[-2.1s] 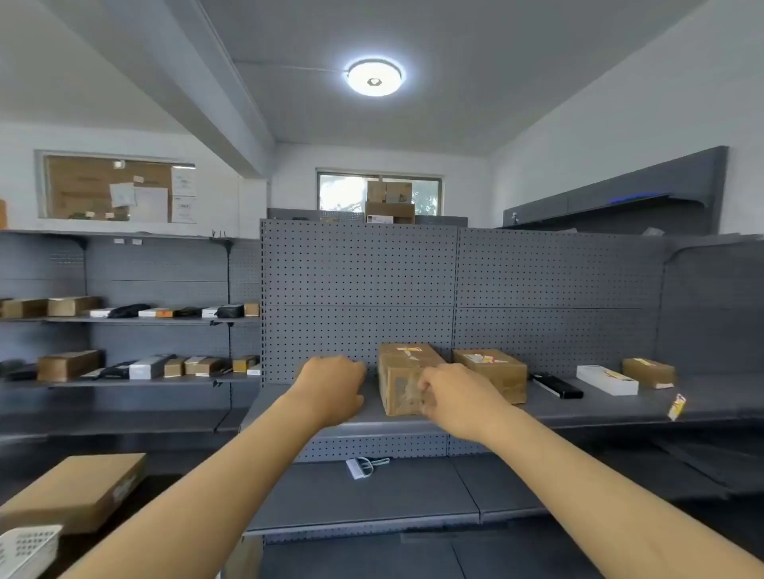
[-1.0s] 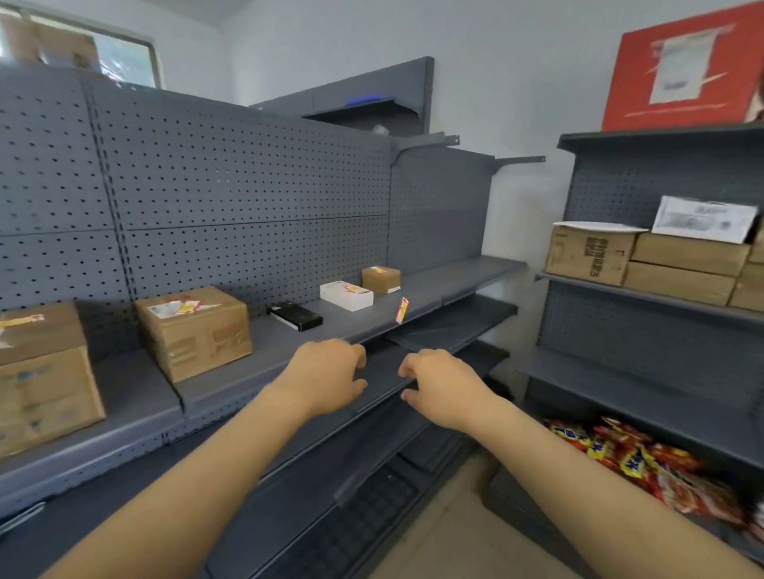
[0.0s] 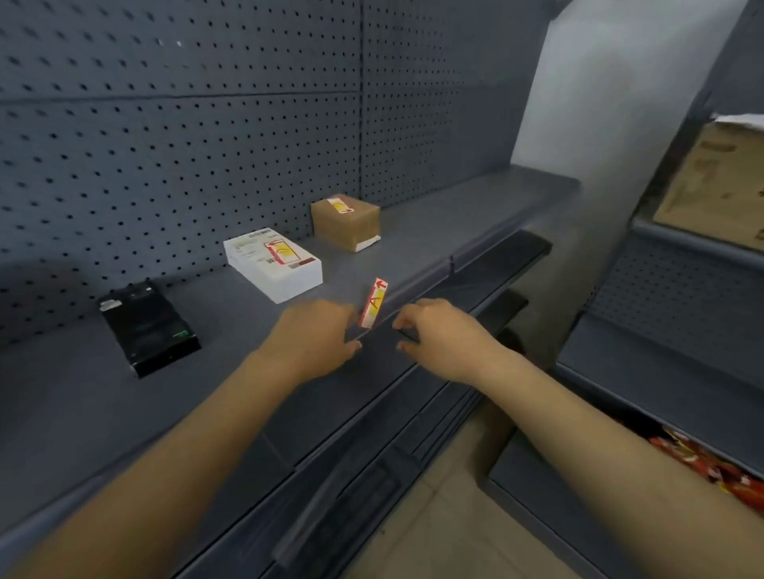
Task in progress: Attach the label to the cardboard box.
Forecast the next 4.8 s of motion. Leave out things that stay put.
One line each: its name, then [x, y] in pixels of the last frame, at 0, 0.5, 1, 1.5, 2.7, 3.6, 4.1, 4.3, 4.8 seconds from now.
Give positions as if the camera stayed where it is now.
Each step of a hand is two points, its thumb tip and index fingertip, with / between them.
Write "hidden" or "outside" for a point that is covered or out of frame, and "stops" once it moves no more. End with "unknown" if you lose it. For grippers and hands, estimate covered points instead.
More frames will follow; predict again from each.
red and yellow label marked A: [375, 303] [376, 299] [354, 265] [283, 293] hidden hidden hidden hidden hidden
left hand: [365, 337]/[356, 320] [370, 297]/[356, 280] [334, 264]/[322, 251] [244, 309]/[220, 297] unknown
right hand: [397, 342]/[394, 323] [386, 287]/[370, 277] [359, 250]/[355, 252] [287, 273]/[282, 275] unknown

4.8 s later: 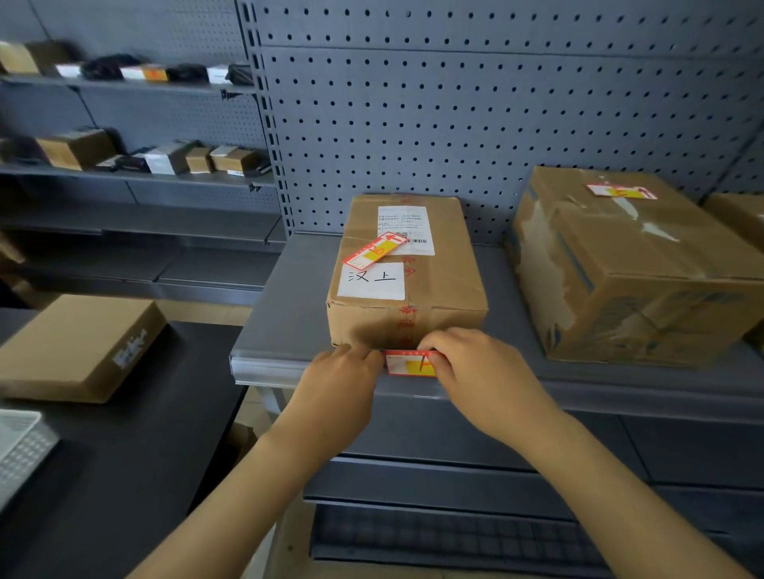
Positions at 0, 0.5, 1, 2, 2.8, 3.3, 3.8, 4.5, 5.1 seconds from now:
red and yellow label marked A: [412, 363] [395, 378] [390, 377] [403, 370] stops
red and yellow label marked B: [375, 251] [375, 251] [375, 251] [370, 254] [371, 256] [371, 250] [449, 239] [711, 355] [712, 394]
left hand: [356, 401]/[372, 386] [369, 379]/[378, 375] [361, 357]/[364, 350] [347, 216]/[349, 206] [347, 205]/[348, 193] [350, 211]/[354, 197] [410, 211]/[409, 193] [580, 351]/[582, 342] [600, 425]/[614, 414]
right hand: [432, 347]/[417, 349] [412, 367]/[400, 364] [414, 372]/[391, 361] [382, 231]/[369, 225] [366, 250]/[351, 241] [370, 249]/[364, 232] [460, 234]/[441, 216] [715, 349]/[699, 341] [714, 383]/[700, 381]

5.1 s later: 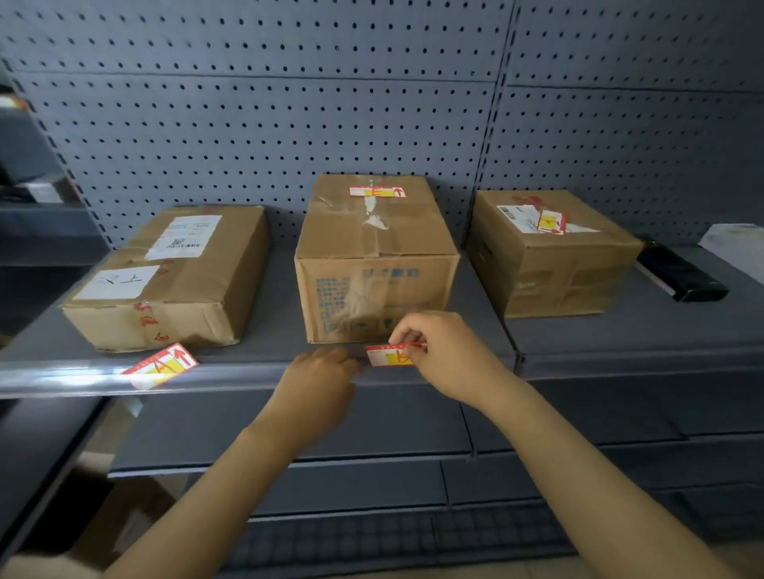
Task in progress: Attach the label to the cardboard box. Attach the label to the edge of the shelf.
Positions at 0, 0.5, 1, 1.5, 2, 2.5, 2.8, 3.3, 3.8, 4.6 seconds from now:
red and yellow label marked B: [395, 355] [401, 350] [380, 362] stops
left hand: [337, 396]/[350, 385] [341, 389]/[356, 379] [340, 394]/[358, 387] [351, 398]/[358, 380] [488, 364]/[490, 352] outside outside outside outside outside
right hand: [406, 345]/[391, 345] [417, 343]/[401, 343] [391, 346]/[377, 349] [390, 350]/[378, 347] [543, 360]/[528, 341] outside outside outside outside outside

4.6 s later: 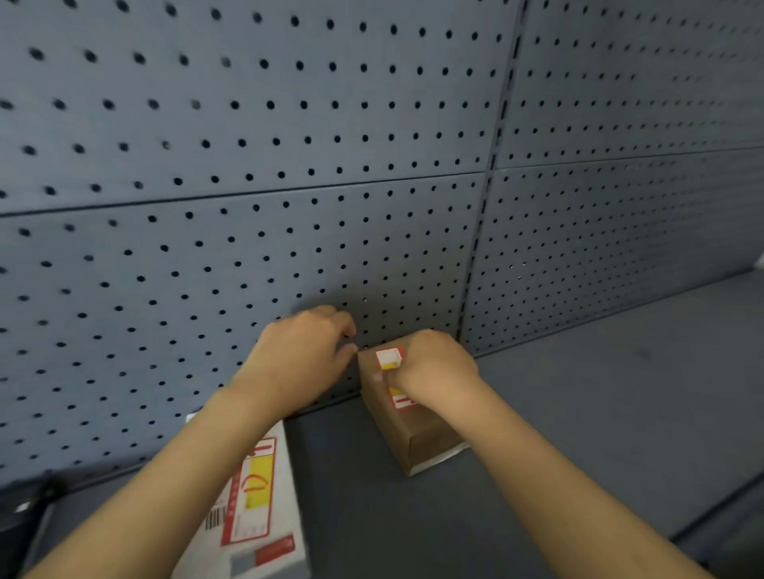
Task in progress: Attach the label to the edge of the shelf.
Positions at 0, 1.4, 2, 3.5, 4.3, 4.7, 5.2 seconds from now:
red and yellow label marked C: [396, 377] outside hidden hidden hidden hidden hidden
left hand: [355, 335]/[355, 324] outside unknown
right hand: [383, 379]/[403, 368] outside unknown

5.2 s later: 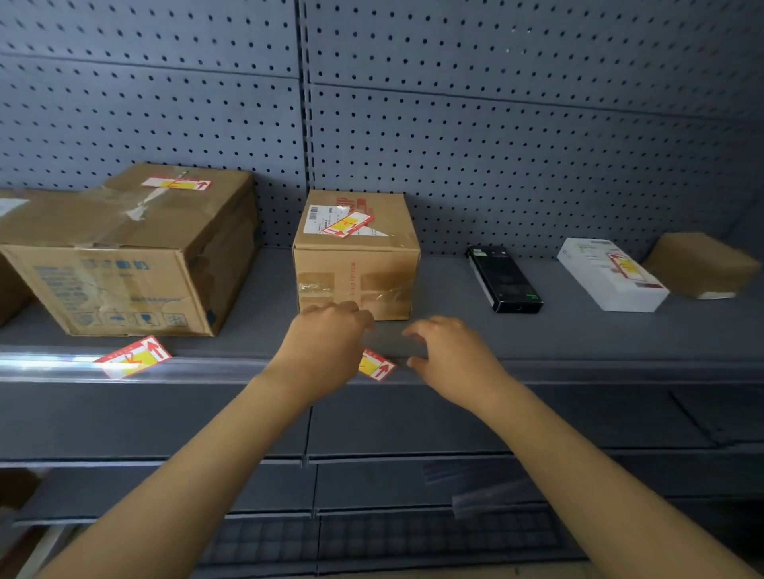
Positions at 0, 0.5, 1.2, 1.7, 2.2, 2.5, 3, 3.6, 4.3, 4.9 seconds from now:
red and yellow label marked D: [628, 266] [628, 266] [628, 266] [617, 272] [636, 262] [634, 249] [610, 263] [574, 310] [554, 334] [562, 336]
left hand: [353, 337]/[374, 320] [538, 318]/[544, 296] [602, 247]/[600, 240] [603, 232]/[597, 226] [613, 231]/[603, 226] [613, 240]/[601, 240] [588, 258]/[575, 256] [544, 319]/[537, 321] [536, 356]/[547, 348] [534, 360]/[541, 353]
right hand: [408, 356]/[403, 325] [574, 331]/[567, 314] [653, 261]/[640, 252] [616, 252]/[615, 245] [646, 240]/[641, 238] [652, 234]/[640, 231] [621, 253]/[612, 254] [585, 311]/[581, 310] [566, 336]/[560, 333] [570, 339]/[565, 335]

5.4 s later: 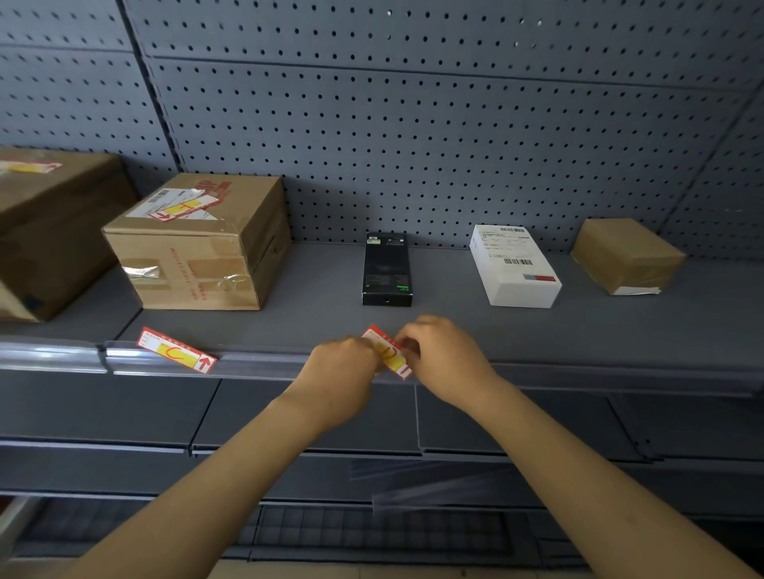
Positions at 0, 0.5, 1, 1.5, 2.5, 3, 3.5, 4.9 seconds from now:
red and yellow label marked E: [29, 167] [29, 167] [29, 167] [29, 167] [9, 166] [21, 166] [20, 133] [724, 457]
left hand: [363, 362]/[379, 356] [358, 353]/[376, 347] [261, 291]/[279, 285] [36, 205]/[65, 197] outside outside outside [643, 409]/[660, 398]
right hand: [400, 344]/[396, 342] [405, 351]/[391, 334] [341, 305]/[333, 302] [137, 203]/[131, 201] outside [5, 156]/outside [11, 115]/[12, 115] outside/[760, 442]

